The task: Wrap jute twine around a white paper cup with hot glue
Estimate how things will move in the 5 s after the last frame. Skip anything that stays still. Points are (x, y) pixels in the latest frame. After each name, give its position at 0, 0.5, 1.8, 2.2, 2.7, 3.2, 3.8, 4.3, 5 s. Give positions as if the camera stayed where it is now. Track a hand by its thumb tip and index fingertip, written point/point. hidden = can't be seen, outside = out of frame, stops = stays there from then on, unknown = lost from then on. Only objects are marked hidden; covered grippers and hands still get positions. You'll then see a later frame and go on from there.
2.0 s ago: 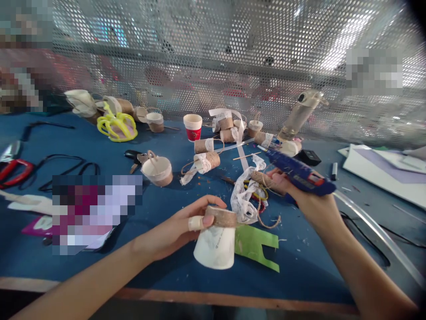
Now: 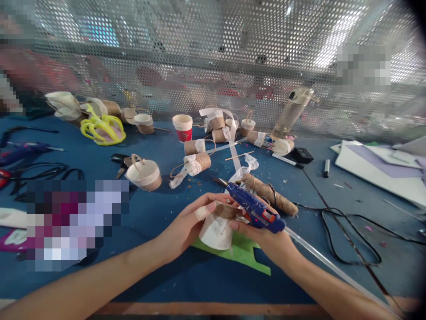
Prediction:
white paper cup wrapped with jute twine: (218, 227) (219, 229) (218, 240) (219, 239) (220, 240) (220, 241) (212, 240) (205, 275) (203, 274)
left hand: (216, 202)/(226, 201) (205, 193)/(209, 202) (216, 219)/(203, 222) (213, 208)/(210, 226) (215, 212)/(206, 225) (218, 216)/(208, 223) (218, 214)/(221, 218) (215, 239)/(238, 240) (211, 244)/(242, 236)
right hand: (230, 225)/(236, 204) (231, 231)/(240, 209) (235, 231)/(242, 220) (235, 228)/(243, 220) (234, 226)/(243, 220) (234, 226)/(241, 218) (235, 228)/(241, 221) (231, 224)/(237, 221) (232, 216)/(230, 210)

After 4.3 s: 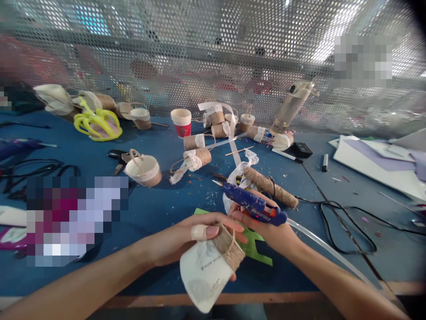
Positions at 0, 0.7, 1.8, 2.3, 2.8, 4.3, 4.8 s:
white paper cup wrapped with jute twine: (210, 267) (207, 266) (202, 214) (198, 211) (198, 210) (194, 213) (195, 215)
blue hot glue gun: (254, 204) (251, 199) (281, 203) (267, 227) (265, 217) (262, 220) (263, 222)
left hand: (219, 231)/(241, 232) (215, 237)/(245, 228) (192, 191)/(210, 178) (192, 187)/(207, 175) (191, 187)/(205, 174) (189, 189)/(202, 172) (192, 189)/(205, 176)
right hand: (234, 218)/(239, 214) (234, 209)/(232, 204) (255, 211)/(257, 216) (245, 240)/(261, 229) (246, 230)/(248, 221) (249, 229)/(258, 231) (251, 233)/(261, 234)

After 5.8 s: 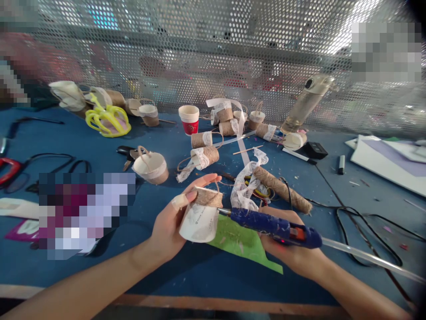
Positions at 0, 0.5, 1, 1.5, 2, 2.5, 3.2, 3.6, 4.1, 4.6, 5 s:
white paper cup wrapped with jute twine: (202, 216) (205, 216) (203, 215) (202, 216) (200, 215) (198, 215) (200, 217) (210, 232) (214, 231) (214, 221) (216, 225)
blue hot glue gun: (275, 228) (275, 233) (275, 231) (276, 230) (273, 228) (272, 229) (279, 228) (280, 213) (277, 208) stops
left hand: (198, 190)/(213, 174) (201, 194)/(215, 179) (198, 192)/(213, 177) (198, 190)/(214, 177) (195, 188)/(214, 179) (192, 187)/(211, 179) (193, 189)/(212, 182) (211, 202)/(229, 198) (215, 201)/(230, 201) (208, 197)/(220, 199) (208, 201)/(220, 204)
right hand: (263, 238)/(275, 240) (263, 240)/(275, 244) (264, 239)/(273, 242) (263, 238)/(275, 241) (263, 237)/(276, 239) (263, 237)/(275, 240) (261, 236)/(272, 239) (256, 215)/(252, 207) (250, 220)/(255, 218) (251, 220)/(257, 222) (248, 219)/(255, 224)

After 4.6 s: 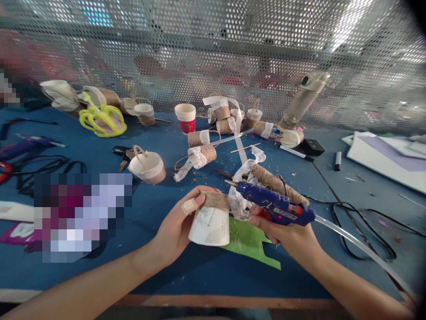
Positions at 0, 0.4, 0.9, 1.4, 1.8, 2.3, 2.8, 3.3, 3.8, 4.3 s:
white paper cup wrapped with jute twine: (211, 220) (213, 223) (216, 229) (221, 233) (223, 236) (225, 237) (224, 235) (219, 227) (220, 229) (212, 230)
blue hot glue gun: (274, 204) (272, 204) (272, 205) (271, 204) (269, 204) (268, 206) (266, 207) (266, 205) (273, 208) (273, 202)
left hand: (205, 195)/(217, 197) (205, 199)/(217, 202) (206, 202)/(216, 206) (209, 206)/(219, 208) (209, 209)/(220, 211) (210, 211)/(222, 213) (212, 209)/(224, 211) (210, 194)/(226, 203) (218, 205)/(226, 202) (210, 197)/(225, 209)
right hand: (248, 217)/(254, 219) (246, 216)/(253, 221) (246, 215)/(252, 222) (245, 215)/(251, 218) (243, 216)/(251, 218) (242, 216)/(248, 217) (245, 216)/(249, 214) (242, 212)/(250, 214) (247, 214)/(252, 215) (249, 207)/(252, 204)

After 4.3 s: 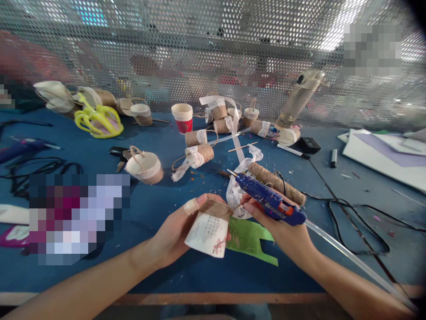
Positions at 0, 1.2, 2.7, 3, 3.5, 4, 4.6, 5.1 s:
white paper cup wrapped with jute twine: (210, 228) (203, 226) (200, 221) (199, 220) (197, 219) (196, 217) (209, 244) (204, 223)
blue hot glue gun: (270, 200) (287, 211) (273, 229) (272, 227) (271, 225) (278, 213) (262, 201) (273, 205)
left hand: (207, 196)/(222, 207) (205, 196)/(221, 194) (203, 193)/(215, 192) (201, 191)/(215, 190) (200, 189)/(214, 186) (199, 188)/(215, 186) (217, 213)/(233, 210) (209, 193)/(218, 197)
right hand: (246, 205)/(249, 203) (257, 212)/(270, 215) (258, 233)/(275, 233) (259, 230)/(274, 231) (260, 230)/(273, 232) (257, 218)/(266, 220) (242, 210)/(241, 197) (246, 224)/(252, 215)

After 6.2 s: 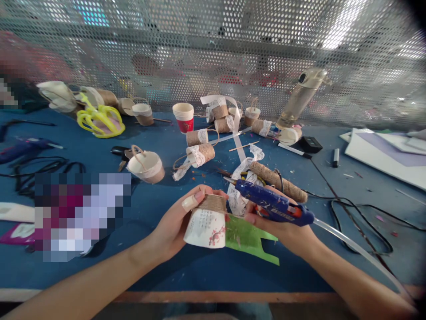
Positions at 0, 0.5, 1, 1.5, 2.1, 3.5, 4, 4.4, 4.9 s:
white paper cup wrapped with jute twine: (207, 222) (207, 223) (207, 223) (208, 224) (212, 232) (212, 232) (213, 226) (213, 222) (213, 232)
blue hot glue gun: (274, 203) (281, 202) (284, 200) (274, 198) (269, 200) (264, 199) (265, 198) (266, 200) (267, 202)
left hand: (207, 191)/(210, 201) (206, 192)/(210, 202) (207, 192)/(211, 202) (206, 194)/(212, 203) (207, 200)/(213, 207) (216, 206)/(222, 203) (221, 209)/(218, 194) (211, 197)/(221, 197) (220, 207)/(224, 207)
right hand: (246, 216)/(253, 213) (248, 217)/(258, 215) (249, 215)/(259, 214) (245, 213)/(253, 212) (242, 214)/(251, 210) (240, 210)/(247, 212) (241, 208)/(248, 209) (242, 210)/(250, 209) (242, 212)/(249, 210)

